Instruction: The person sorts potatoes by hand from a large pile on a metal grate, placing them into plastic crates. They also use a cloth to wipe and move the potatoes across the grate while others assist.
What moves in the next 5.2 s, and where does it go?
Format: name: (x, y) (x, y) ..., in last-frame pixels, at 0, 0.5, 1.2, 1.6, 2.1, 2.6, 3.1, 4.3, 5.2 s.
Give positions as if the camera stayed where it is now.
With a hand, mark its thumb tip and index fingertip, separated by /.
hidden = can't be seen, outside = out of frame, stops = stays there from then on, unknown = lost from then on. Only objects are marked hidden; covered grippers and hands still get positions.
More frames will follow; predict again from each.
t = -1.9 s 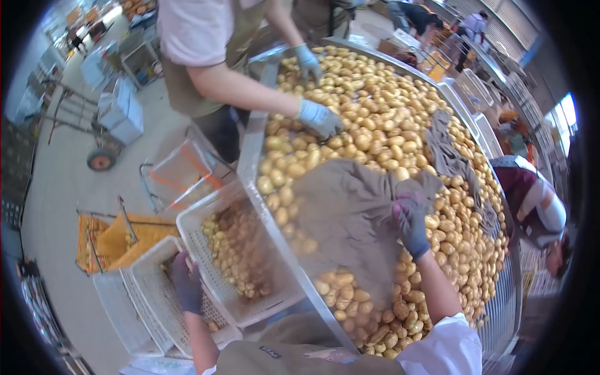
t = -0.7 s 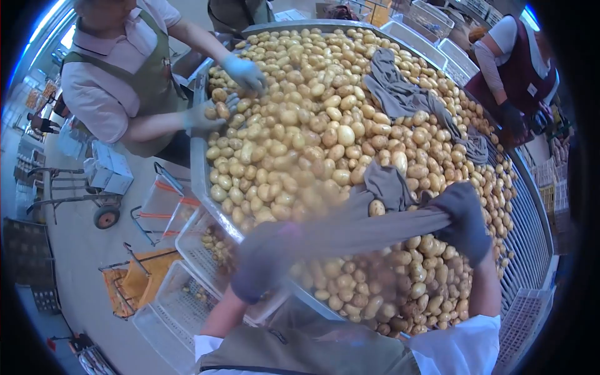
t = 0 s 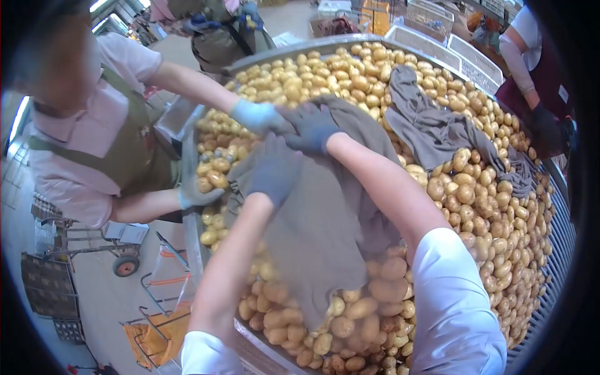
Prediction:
grey-brown cloth: (323, 206) (326, 219) (326, 212) (300, 307) (329, 277) (318, 231) (343, 272) (372, 334) (373, 293)
left hand: (296, 156)/(276, 136) (300, 200)/(283, 176) (279, 188)/(263, 169) (247, 340)/(229, 313) (301, 302)/(301, 271) (285, 246)/(278, 215) (332, 314)/(335, 281) outside/(366, 367) (357, 340)/(371, 317)
right hand: (281, 139)/(283, 107) (292, 189)/(289, 160) (315, 155)/(305, 139) (357, 348)/(330, 325) (339, 304)/(321, 271) (342, 236)/(324, 207) (357, 324)/(346, 302) outside (407, 327)/(390, 317)

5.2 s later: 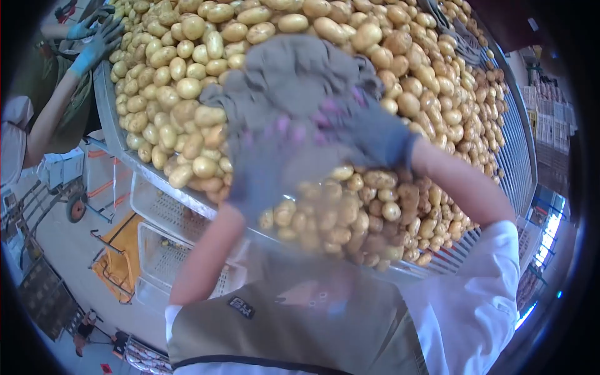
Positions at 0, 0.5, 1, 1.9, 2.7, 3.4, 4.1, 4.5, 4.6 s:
grey-brown cloth: (295, 103) (354, 160) (341, 150) (335, 159) (516, 244) (417, 83) (394, 67) (402, 57) (385, 58)
left hand: (288, 170)/(298, 133) (343, 265)/(367, 231) (333, 223)/(352, 198) (337, 230)/(350, 205) (493, 263)/(507, 225) (382, 61)/(373, 47) (350, 125)/(343, 99) (364, 77)/(365, 57) (318, 105)/(328, 72)
right hand: (347, 150)/(322, 134) (412, 264)/(403, 242) (389, 226)/(377, 203) (381, 231)/(367, 222) unknown

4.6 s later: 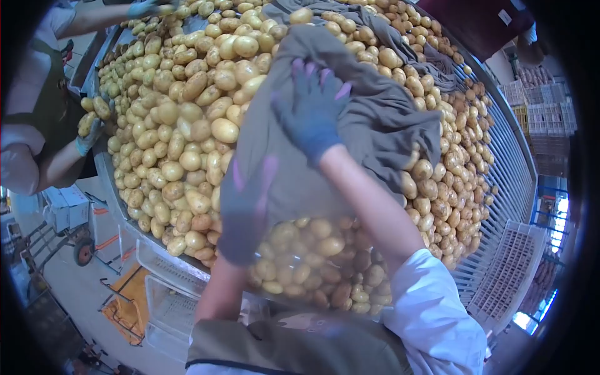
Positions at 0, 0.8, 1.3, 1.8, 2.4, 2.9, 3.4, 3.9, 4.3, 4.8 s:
grey-brown cloth: (337, 131) (343, 139) (327, 133) (324, 140) (328, 225) (413, 367) (399, 257) (393, 236) (395, 237) (413, 306)
left hand: (273, 195)/(278, 165) (296, 245)/(306, 223) (287, 227)/(278, 197) (300, 220)/(301, 194) (350, 320)/(364, 255) (228, 364)/(213, 333) (353, 229)/(361, 201) (346, 217)/(349, 188) (340, 217)/(347, 189) (396, 339)/(419, 310)
right hand: (287, 104)/(305, 69) (311, 183)/(317, 148) (294, 133)/(320, 98) (312, 128)/(321, 98) (323, 214)/(347, 152) (480, 335)/(500, 294) (355, 234)/(372, 203) (348, 223)/(360, 194) (352, 232)/(365, 201) (429, 293)/(438, 266)

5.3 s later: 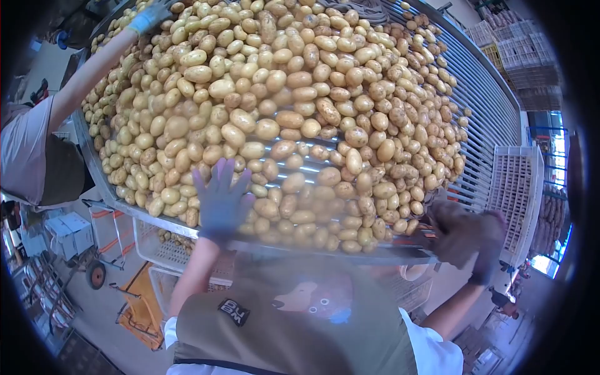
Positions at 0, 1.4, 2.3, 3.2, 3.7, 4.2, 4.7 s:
grey-brown cloth: (455, 232) (435, 208) stops
handful of small potatoes: hidden hidden (366, 142) (277, 163) (254, 187) (230, 220) (235, 222)
left hand: (253, 197)/(251, 173) (260, 182)/(262, 176) (269, 183)/(275, 177) (259, 162)/(266, 140) (221, 173)/(254, 152) (220, 215)/(230, 190) (213, 209)/(241, 194)
right hand: (488, 236)/(495, 220) (307, 184)/(289, 166) (374, 130)/(356, 123) (304, 148)/(297, 131) (282, 158)/(270, 136) (241, 223)/(227, 194) (240, 236)/(220, 206)

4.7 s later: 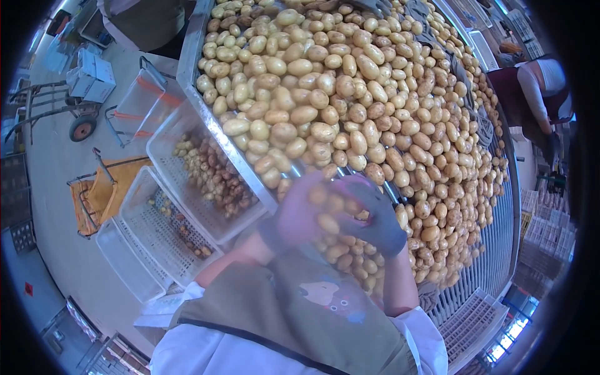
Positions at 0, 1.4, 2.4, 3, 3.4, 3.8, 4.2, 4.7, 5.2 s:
handful of small potatoes: (333, 206) (161, 191) (153, 224) hidden hidden hidden hidden hidden hidden
large oval potato: hidden hidden hidden hidden hidden hidden hidden (352, 201) (325, 196)
left hand: (318, 180)/(347, 187) (144, 186)/(157, 166) (162, 225)/(151, 214) (235, 193)/(231, 172) (306, 189)/(322, 157) (329, 160)/(333, 138) (346, 201)/(357, 204) (360, 208)/(360, 192) (330, 214)/(329, 178)
right hand: (335, 222)/(339, 186) (355, 189)/(338, 173) (381, 182)/(388, 165) (366, 197)/(370, 176) (361, 212)/(377, 185) (328, 207)/(327, 195) (368, 213)/(363, 204) (416, 203)/(426, 197) (400, 208)/(409, 202)

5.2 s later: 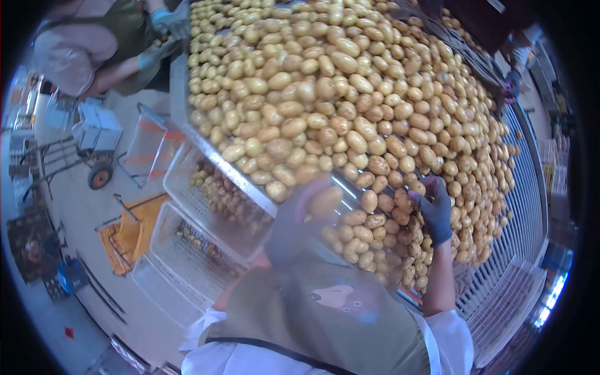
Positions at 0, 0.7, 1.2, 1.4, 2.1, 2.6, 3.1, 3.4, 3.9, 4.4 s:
large oval potato: (324, 201) (225, 251) (171, 274) (178, 269) (191, 287) (192, 297) (201, 343) hidden hidden hidden
small yellow potato: (418, 190) (279, 230) (275, 226) (276, 227) (271, 230) (272, 230) (267, 236) (270, 232) (259, 234) (224, 247)
left hand: (332, 218)/(325, 183) (228, 248)/(230, 235) (171, 279)/(166, 257) (155, 283)/(165, 253) (185, 283)/(183, 266) (174, 297)/(181, 274) (193, 345)/(189, 338) (209, 360)/(205, 364) (216, 265)/(201, 249) (239, 246)/(225, 232)
right hand: (408, 196)/(418, 187) (279, 226)/(272, 216) (272, 217)/(266, 214) (274, 218)/(267, 215) (269, 222)/(261, 219) (268, 224)/(262, 216) (265, 235)/(257, 220) (267, 226)/(260, 216) (253, 244)/(245, 221) (340, 207)/(350, 174)

